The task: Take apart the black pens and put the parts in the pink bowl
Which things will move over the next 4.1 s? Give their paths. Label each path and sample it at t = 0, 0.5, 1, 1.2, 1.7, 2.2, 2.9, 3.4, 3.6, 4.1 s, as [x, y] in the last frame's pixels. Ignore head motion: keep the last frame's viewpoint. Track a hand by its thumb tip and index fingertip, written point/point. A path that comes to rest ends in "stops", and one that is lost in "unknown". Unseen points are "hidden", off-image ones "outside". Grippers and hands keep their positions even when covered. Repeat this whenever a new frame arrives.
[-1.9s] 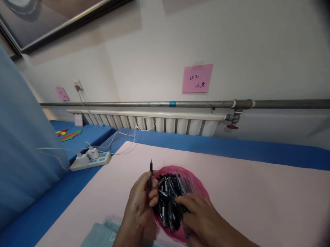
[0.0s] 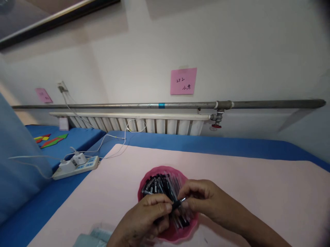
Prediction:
black pen with clear barrel: [168, 210] [167, 204] [168, 198] [169, 197] [170, 198] [171, 197] [171, 197] [172, 196] [171, 195] [144, 182]
small silver pen tip: [183, 200] [181, 191] [178, 182] [178, 181] [179, 181] [179, 181] [179, 181] [180, 181] [180, 179] [135, 160]
left hand: [175, 201]/[173, 211] [172, 192]/[170, 205] [170, 188]/[170, 202] [172, 188]/[170, 202] [172, 187]/[171, 201] [174, 187]/[173, 201] [175, 187]/[172, 200] [175, 188]/[174, 201] [177, 189]/[178, 197] [144, 172]/[143, 171]
right hand: [184, 204]/[179, 201] [175, 186]/[178, 191] [178, 184]/[172, 183] [178, 184]/[173, 179] [177, 182]/[173, 179] [178, 183]/[173, 178] [177, 182]/[175, 180] [178, 182]/[176, 181] [178, 180]/[177, 182] [187, 173]/[183, 174]

